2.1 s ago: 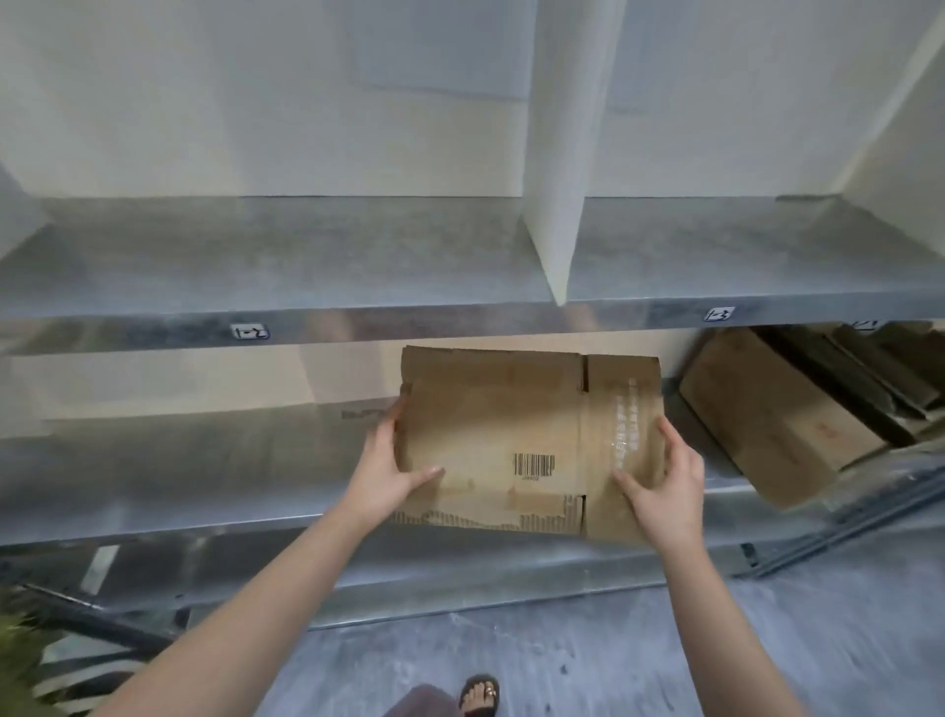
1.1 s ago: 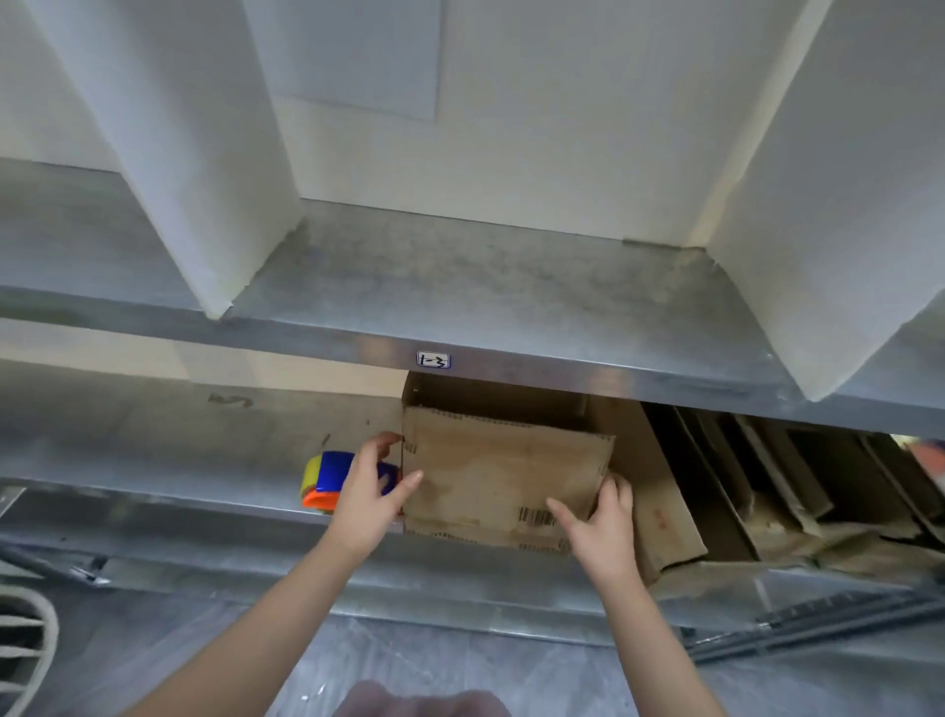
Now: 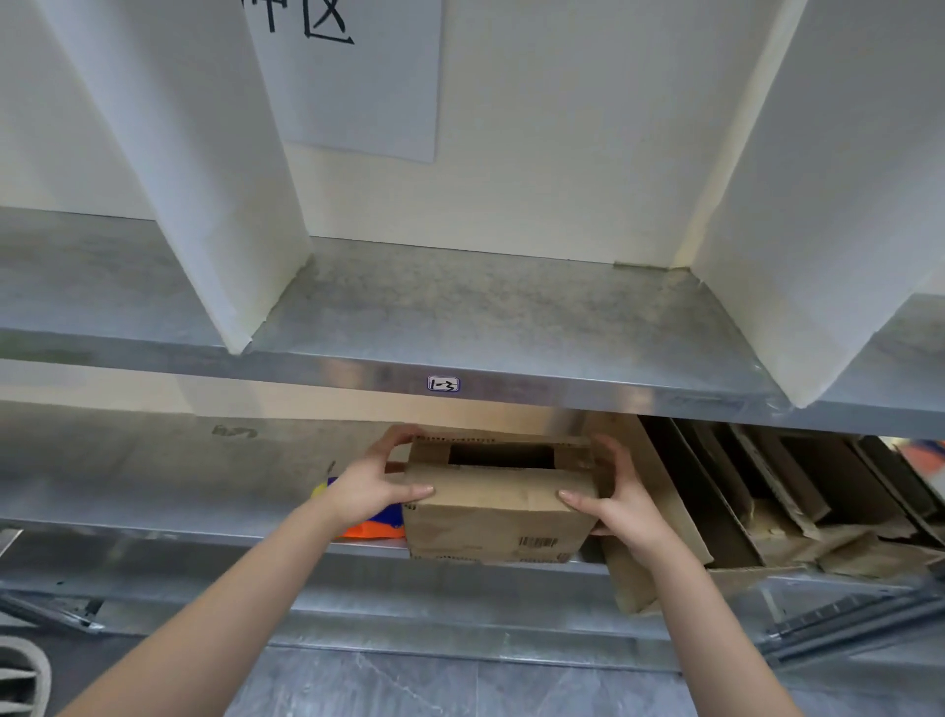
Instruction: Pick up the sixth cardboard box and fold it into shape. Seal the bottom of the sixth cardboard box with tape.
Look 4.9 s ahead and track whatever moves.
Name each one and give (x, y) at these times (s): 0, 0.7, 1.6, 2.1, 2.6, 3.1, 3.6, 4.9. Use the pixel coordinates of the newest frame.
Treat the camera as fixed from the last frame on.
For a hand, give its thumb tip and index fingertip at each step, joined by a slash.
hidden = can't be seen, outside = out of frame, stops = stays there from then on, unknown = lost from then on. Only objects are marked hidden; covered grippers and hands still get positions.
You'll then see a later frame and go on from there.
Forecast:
small brown cardboard box: (499, 497) (512, 508) (500, 494) (487, 482) stops
blue and orange tape dispenser: (369, 514) (369, 514) (369, 514) (369, 514) (351, 506) (326, 510) (315, 517) (338, 433)
left hand: (432, 486)/(426, 432) (448, 505)/(448, 461) (436, 464)/(435, 433) (372, 519)/(373, 480) (344, 532)/(357, 471) (317, 530)/(337, 485) (298, 539)/(321, 492) (314, 463)/(335, 402)
right hand: (556, 492)/(586, 435) (573, 503)/(588, 470) (557, 478)/(577, 445) (477, 505)/(473, 471) (391, 560)/(404, 519) (407, 553)/(424, 522) (409, 542)/(416, 516) (526, 470)/(521, 475)

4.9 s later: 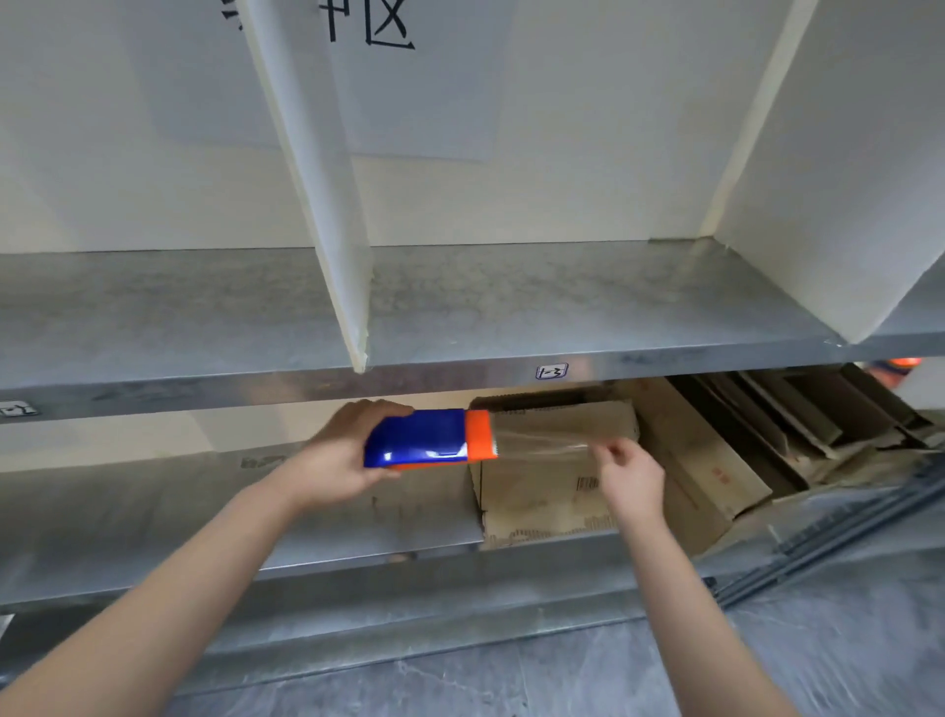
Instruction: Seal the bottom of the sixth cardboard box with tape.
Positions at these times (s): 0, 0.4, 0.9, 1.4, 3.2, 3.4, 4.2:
small brown cardboard box: (551, 470) (551, 470) (551, 470) (479, 474) (474, 481) (472, 482) (451, 484)
blue and orange tape dispenser: (421, 439) (458, 412) (450, 412) (380, 426) hidden (421, 427) (395, 436)
left hand: (401, 472)/(408, 409) (456, 427)/(447, 408) (438, 418)/(427, 416) (371, 447)/(370, 414) unknown
right hand: (596, 443)/(592, 448) (630, 401)/(621, 411) (606, 396)/(601, 407) (554, 419)/(552, 431) (565, 442)/(555, 450) (552, 442)/(555, 452) (496, 457)/(508, 415)

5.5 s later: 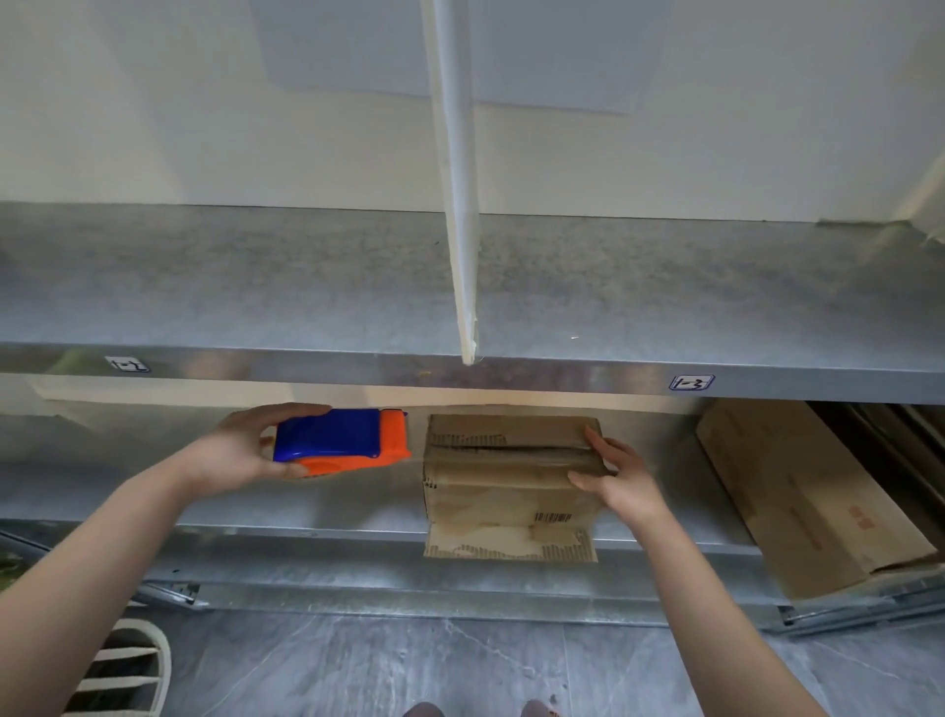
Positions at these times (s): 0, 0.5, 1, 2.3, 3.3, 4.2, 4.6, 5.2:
small brown cardboard box: (511, 485) (511, 485) (496, 486) (468, 482) (464, 486) (465, 485) stops
blue and orange tape dispenser: (332, 441) (328, 440) (324, 450) (310, 446) (317, 475) (301, 478) stops
left hand: (306, 475)/(328, 411) (305, 463)/(335, 408) (303, 473)/(332, 422) (321, 448)/(331, 418) (310, 489)/(322, 449) (450, 478)/(450, 450) (415, 466)/(391, 424) (419, 487)/(392, 417)
right hand: (568, 474)/(585, 430) (566, 472)/(583, 428) (549, 475)/(568, 431) (517, 466)/(539, 425) (518, 472)/(536, 427) (487, 471)/(487, 450) (505, 475)/(537, 435) (512, 454)/(537, 416)

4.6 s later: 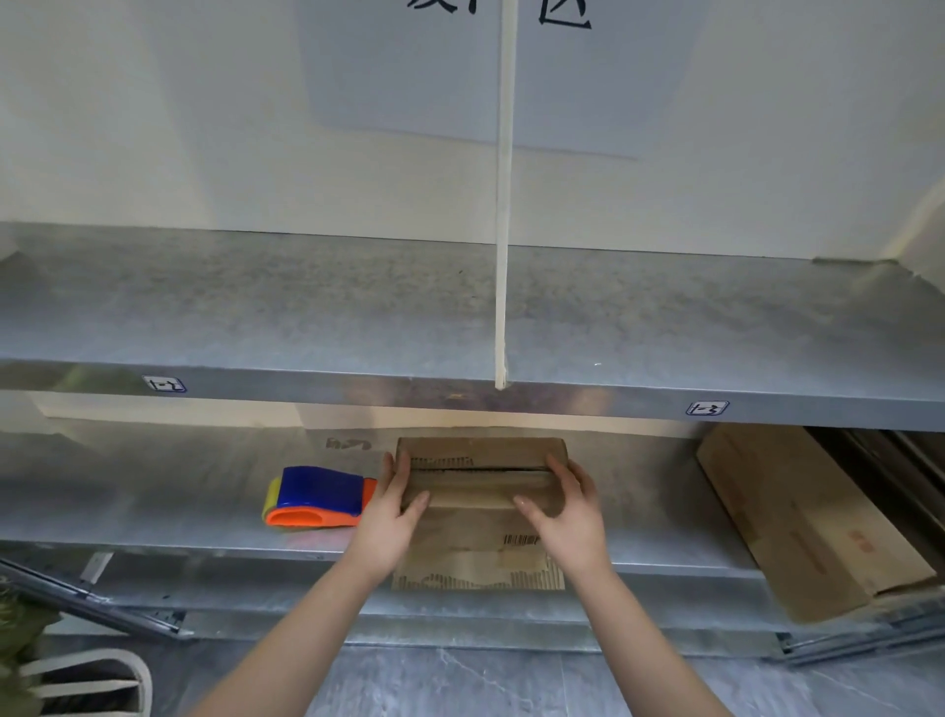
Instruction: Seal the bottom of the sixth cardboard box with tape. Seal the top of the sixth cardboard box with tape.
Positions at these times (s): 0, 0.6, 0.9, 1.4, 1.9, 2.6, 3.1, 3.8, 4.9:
small brown cardboard box: (480, 509) (481, 506) (476, 491) (469, 483) (455, 480) stops
blue and orange tape dispenser: (317, 498) (317, 498) (317, 498) (317, 498) (317, 498) (313, 496) (310, 503) (300, 517) (306, 519)
left hand: (428, 488)/(404, 445) (433, 508)/(404, 438) (449, 539)/(414, 457) (456, 545)/(445, 491) (339, 538)/(347, 487) (314, 514)/(328, 459) (299, 526)/(322, 479) (278, 535)/(309, 492) (283, 548)/(305, 477)
right hand: (516, 497)/(546, 458) (523, 476)/(546, 438) (508, 511)/(548, 471) (475, 544)/(481, 492) (413, 513)/(417, 473) (355, 526)/(381, 499) (388, 516)/(399, 499) (380, 518)/(385, 490) (442, 511)/(446, 527)

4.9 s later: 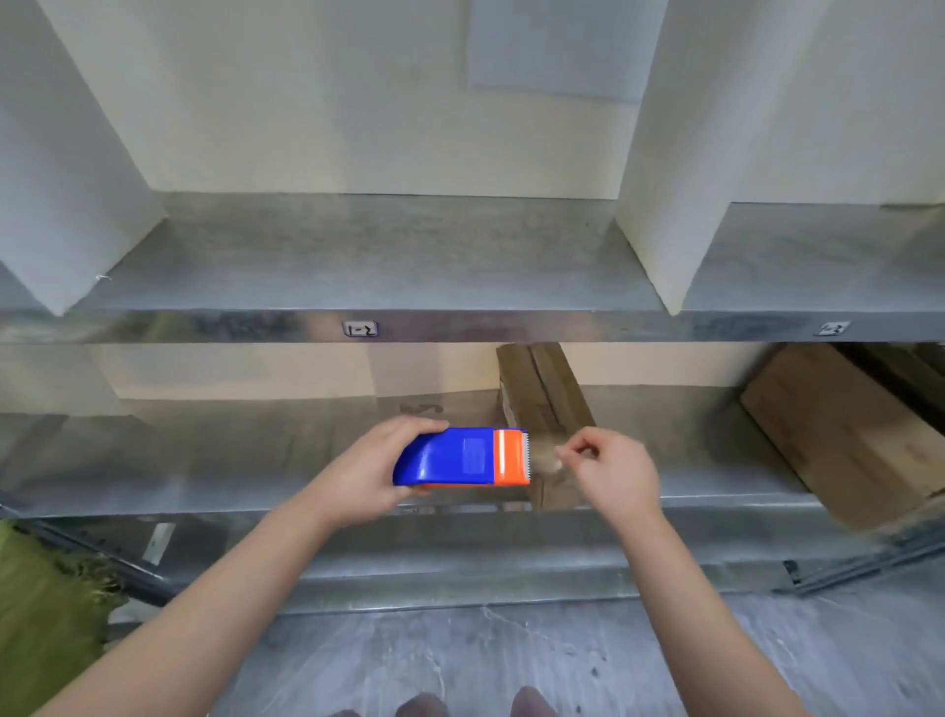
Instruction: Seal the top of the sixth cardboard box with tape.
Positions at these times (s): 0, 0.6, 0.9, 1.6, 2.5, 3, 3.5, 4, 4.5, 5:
small brown cardboard box: (546, 418) (546, 418) (564, 424) (567, 423) (564, 425) (567, 426) (564, 428) (567, 420) (573, 416) (577, 418)
blue and orange tape dispenser: (455, 457) (460, 481) (479, 474) (442, 475) (471, 485) (481, 479) (446, 466) (434, 465) stops
left hand: (425, 488)/(438, 423) (454, 514)/(443, 452) (472, 504)/(463, 442) (426, 510)/(435, 442) (464, 504)/(466, 447) (480, 497)/(476, 451) (432, 469)/(445, 429) (553, 470)/(556, 431) (579, 485)/(573, 439) (575, 473)/(549, 448)
right hand: (565, 447)/(571, 459) (625, 448)/(632, 455) (608, 457)/(612, 451) (582, 453)/(589, 418) (580, 452)/(591, 413) (581, 452)/(593, 414) (582, 457)/(593, 417) (595, 447)/(596, 418) (601, 482)/(593, 443) (596, 479)/(602, 448)

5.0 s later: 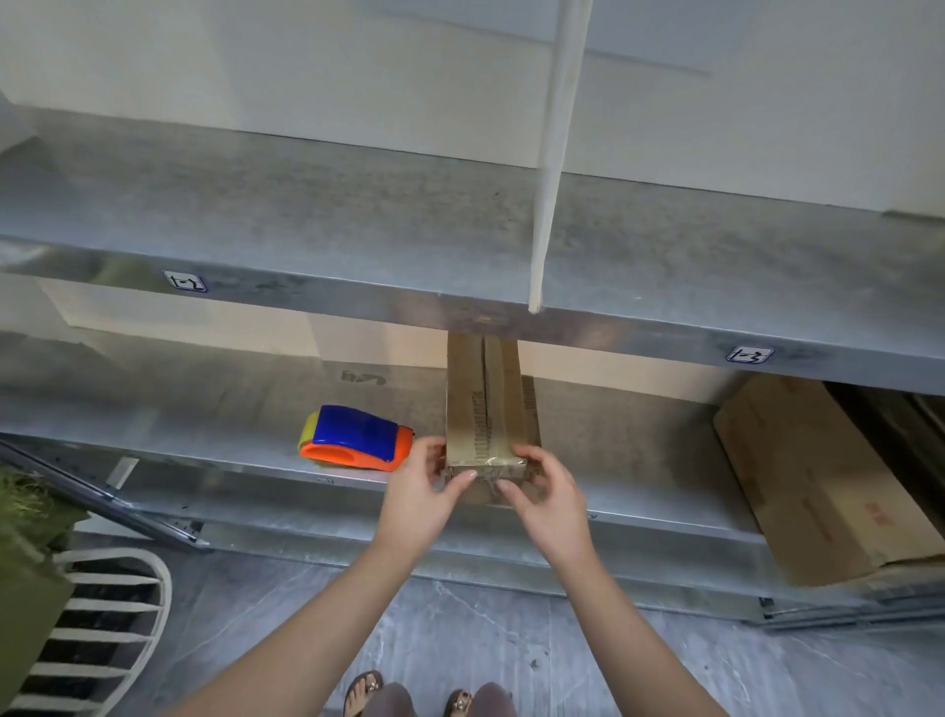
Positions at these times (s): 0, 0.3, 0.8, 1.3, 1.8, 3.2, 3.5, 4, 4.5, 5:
small brown cardboard box: (487, 414) (489, 416) (496, 417) (493, 422) (519, 435) (485, 423) stops
blue and orange tape dispenser: (354, 439) (354, 439) (354, 439) (354, 439) (354, 439) (354, 439) (354, 439) (351, 439) (373, 440) (370, 445)
left hand: (474, 473)/(453, 441) (468, 476)/(452, 431) (476, 479)/(480, 438) (493, 495)/(485, 444) (493, 454)/(492, 416) (459, 478)/(455, 439) (412, 475)/(423, 432) (313, 474)/(324, 425) (333, 444)/(349, 407) (336, 453)/(351, 417)
right hand: (499, 483)/(510, 450) (515, 486)/(511, 451) (527, 478)/(530, 439) (514, 472)/(542, 434) (540, 475)/(578, 443) (473, 480)/(512, 429) (486, 468)/(504, 432) (356, 466)/(365, 430) (384, 469)/(407, 437) (414, 468)/(415, 431)

